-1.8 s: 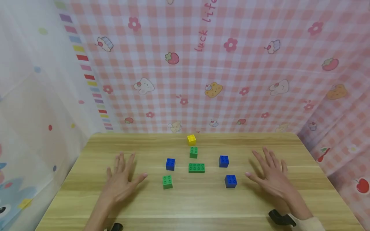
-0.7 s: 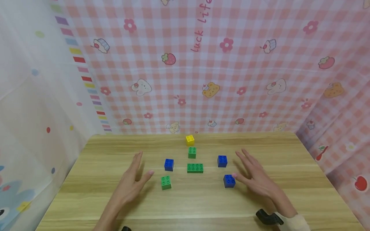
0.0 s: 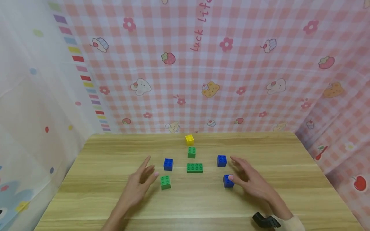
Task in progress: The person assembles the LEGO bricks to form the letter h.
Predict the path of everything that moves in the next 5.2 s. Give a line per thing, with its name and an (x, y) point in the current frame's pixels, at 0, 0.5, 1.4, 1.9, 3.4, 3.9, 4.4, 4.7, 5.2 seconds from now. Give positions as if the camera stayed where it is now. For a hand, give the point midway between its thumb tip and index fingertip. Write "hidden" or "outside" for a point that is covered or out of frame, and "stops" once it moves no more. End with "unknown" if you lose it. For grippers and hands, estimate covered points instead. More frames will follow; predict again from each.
light green square brick: (165, 182) (165, 182) (166, 181) (168, 182) (180, 182) (183, 182) (186, 183) (188, 184) (192, 183)
blue square brick: (228, 181) (228, 181) (228, 179) (226, 180) (219, 177) (216, 175) (212, 175) (210, 174) (203, 173)
left hand: (154, 161) (161, 166) (168, 178) (170, 179) (181, 180) (184, 180) (187, 181) (189, 181) (193, 181)
right hand: (227, 163) (225, 171) (223, 175) (221, 176) (214, 172) (211, 170) (208, 171) (206, 170) (200, 169)

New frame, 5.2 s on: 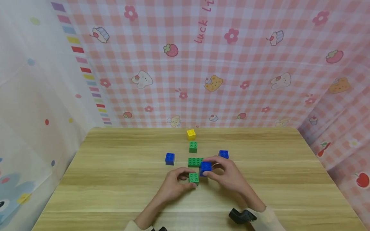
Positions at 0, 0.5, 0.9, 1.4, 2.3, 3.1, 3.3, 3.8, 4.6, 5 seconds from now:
light green square brick: (194, 178) (196, 179) (196, 180) (196, 181) (198, 183) stops
blue square brick: (205, 169) (201, 171) (200, 172) (200, 173) stops
right hand: (201, 165) (197, 167) (196, 169) (196, 171) stops

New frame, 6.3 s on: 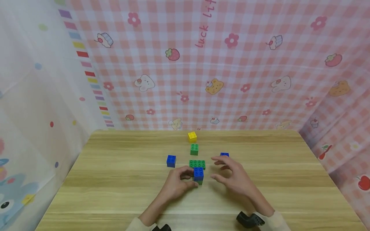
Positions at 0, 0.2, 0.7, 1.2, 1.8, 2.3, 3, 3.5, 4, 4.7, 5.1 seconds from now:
blue square brick: (199, 174) (199, 173) (198, 169) (199, 167) stops
blue square brick: (171, 161) (171, 161) (171, 161) (171, 161) (171, 161) (171, 161) (171, 160) (173, 162) (174, 165) (179, 170) (181, 172)
blue square brick: (224, 156) (224, 156) (224, 156) (224, 156) (224, 156) (224, 159) (224, 161) (223, 162) (222, 165) (220, 170) (220, 172)
left hand: (197, 176) (196, 175) (196, 171) (197, 168) (187, 160) (174, 153) (172, 157) (173, 159) (175, 162) (179, 168) (181, 170)
right hand: (209, 165) (213, 160) (222, 152) (224, 153) (221, 156) (220, 156) (220, 158) (219, 159) (218, 162) (216, 167) (216, 168)

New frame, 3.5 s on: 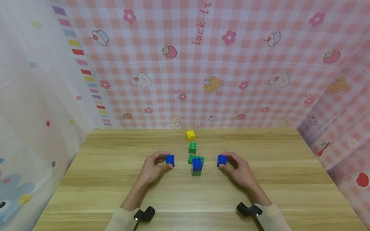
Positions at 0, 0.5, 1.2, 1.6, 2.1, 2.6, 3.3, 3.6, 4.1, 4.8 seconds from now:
blue square brick: (171, 160) (172, 163) (177, 169) (179, 171) (181, 174) (185, 178) (189, 182) (190, 184) (190, 187) (192, 190)
blue square brick: (221, 160) (220, 163) (218, 169) (218, 170) (214, 171) (208, 174) (200, 177) (198, 179) (194, 182) (193, 182)
left hand: (171, 158) (173, 160) (177, 166) (179, 168) (181, 172) (185, 175) (190, 179) (192, 181) stops
right hand: (218, 158) (216, 160) (214, 166) (214, 167) (211, 168) (204, 171) (196, 174) (194, 176) (190, 179) (190, 180)

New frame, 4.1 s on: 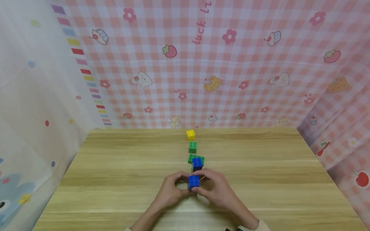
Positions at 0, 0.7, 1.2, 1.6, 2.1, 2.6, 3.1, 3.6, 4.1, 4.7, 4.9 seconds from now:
blue square brick: (190, 187) (192, 190) (192, 190) (193, 190) (193, 191) (193, 190) (193, 190) (193, 190) (190, 187) (186, 181) (184, 178)
blue square brick: (194, 182) (193, 181) (193, 181) (194, 181) (194, 182) (193, 181) (193, 182) (193, 181) (189, 179) (185, 173) (184, 170)
left hand: (193, 181) (194, 183) (194, 183) (194, 183) (193, 182) (193, 183) (192, 183) (192, 183) (188, 182) (184, 176) (184, 173)
right hand: (190, 179) (190, 179) (190, 179) (190, 178) (190, 179) (190, 180) (190, 179) (193, 177) (204, 171) (210, 163) (210, 161)

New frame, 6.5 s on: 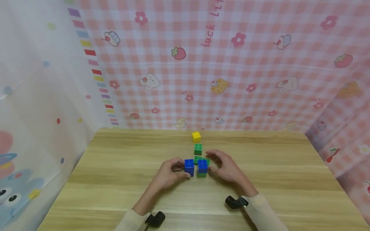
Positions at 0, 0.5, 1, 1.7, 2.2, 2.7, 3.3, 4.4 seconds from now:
long green brick: (202, 160) (202, 160) (204, 159) (208, 158) (211, 154) (211, 153) (208, 154) (198, 157)
right hand: (205, 159) (204, 160) (205, 160) (209, 158) (212, 155) (212, 153) (209, 153) (200, 156)

